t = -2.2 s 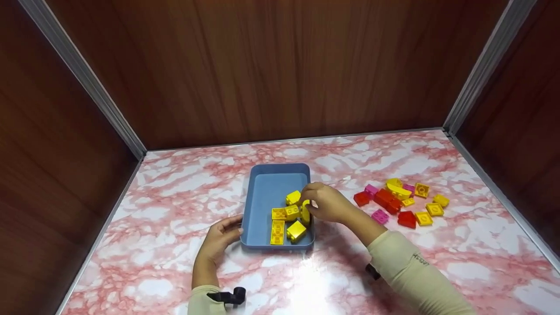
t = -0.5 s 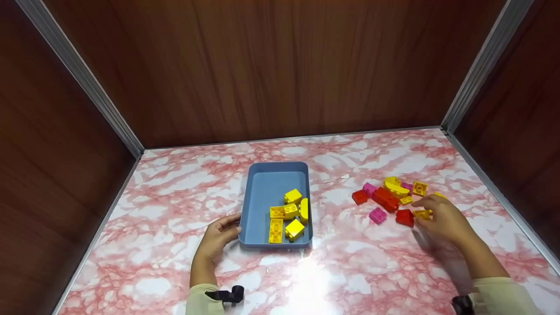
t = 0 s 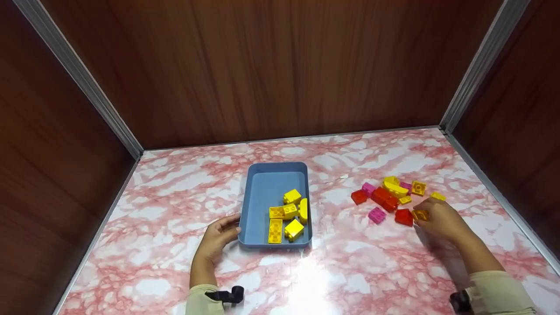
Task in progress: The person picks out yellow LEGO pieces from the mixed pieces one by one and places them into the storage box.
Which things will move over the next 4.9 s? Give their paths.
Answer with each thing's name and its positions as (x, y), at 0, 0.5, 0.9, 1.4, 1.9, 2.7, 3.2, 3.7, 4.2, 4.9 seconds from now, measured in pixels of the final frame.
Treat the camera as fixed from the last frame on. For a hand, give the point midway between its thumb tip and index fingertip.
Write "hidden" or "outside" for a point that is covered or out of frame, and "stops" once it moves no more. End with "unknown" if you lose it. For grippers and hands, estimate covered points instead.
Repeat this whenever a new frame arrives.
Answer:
flat square yellow LEGO piece: (420, 215) (421, 215) (421, 214) (401, 212) (374, 216) (336, 220) (306, 225) (301, 235) stops
right hand: (418, 213) (418, 214) (418, 212) (399, 211) (373, 215) (334, 221) (306, 227) (302, 235) (315, 229) (364, 217)

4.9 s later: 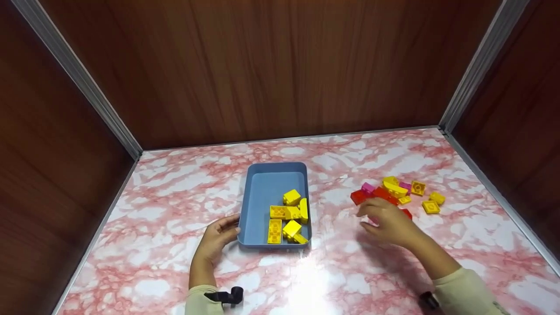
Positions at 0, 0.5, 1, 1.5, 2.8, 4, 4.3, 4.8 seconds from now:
small yellow LEGO brick: (437, 199) (437, 199) (437, 199) (435, 197) (439, 199) (408, 200) (393, 201) (368, 210)
right hand: (364, 218) (408, 199) (433, 193) (437, 194) (436, 198) (406, 199) (391, 201) (366, 209)

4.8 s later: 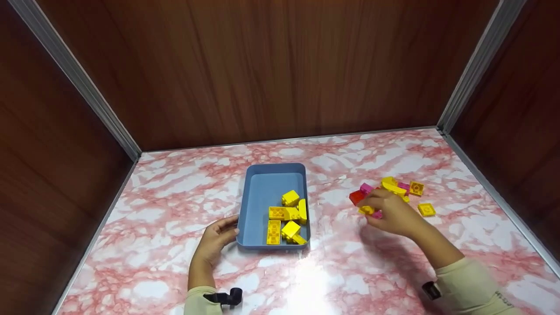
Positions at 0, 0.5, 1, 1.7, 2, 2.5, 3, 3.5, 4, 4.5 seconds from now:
small yellow LEGO brick: (367, 210) (328, 222) (304, 226) stops
right hand: (365, 209) (327, 222) (304, 226) (314, 227) (322, 223) (355, 215) (387, 211) (411, 205) (423, 202) (422, 207)

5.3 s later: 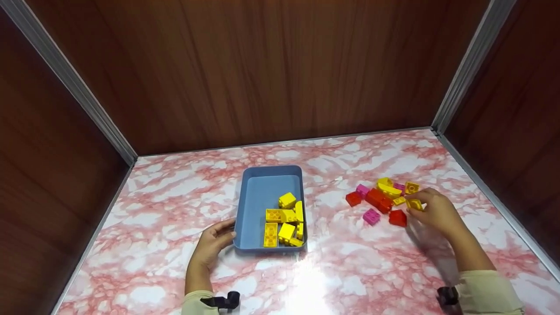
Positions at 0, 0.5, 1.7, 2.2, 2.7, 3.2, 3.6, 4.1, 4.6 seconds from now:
flat square yellow LEGO piece: (414, 205) (395, 205) (330, 214) (300, 228) (281, 241) (273, 241) stops
right hand: (411, 202) (392, 202) (327, 213) (297, 230) (281, 243) (283, 241) (292, 238) (325, 222) (364, 214)

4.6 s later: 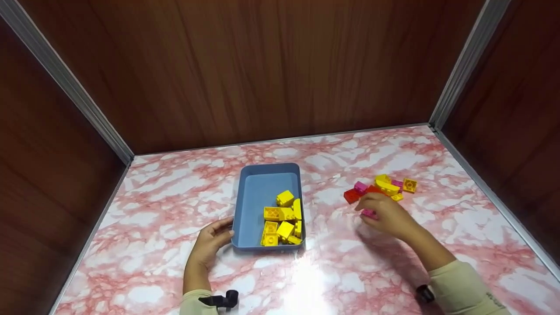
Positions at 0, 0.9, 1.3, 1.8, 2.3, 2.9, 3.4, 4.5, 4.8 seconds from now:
square yellow LEGO brick: (409, 186) (410, 184) (410, 186) (411, 187) (415, 186) (411, 183) (394, 186) (323, 215) (302, 229)
right hand: (362, 212) (411, 181) (407, 182) (409, 185) (414, 184) (410, 181) (392, 185) (325, 217) (307, 231)

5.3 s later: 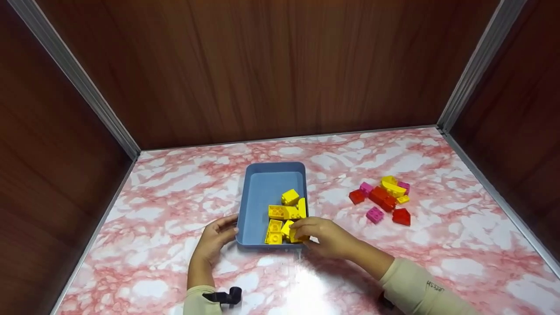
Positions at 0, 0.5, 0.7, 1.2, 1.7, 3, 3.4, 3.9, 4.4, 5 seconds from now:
long curved yellow LEGO brick: (394, 187) (394, 187) (394, 187) (394, 187) (394, 187) (391, 186) (394, 184) (379, 187) (352, 201) (306, 216)
right hand: (304, 238) (314, 228) (325, 224) (367, 209) (398, 193) (400, 186) (401, 183) (387, 186) (359, 199) (316, 214)

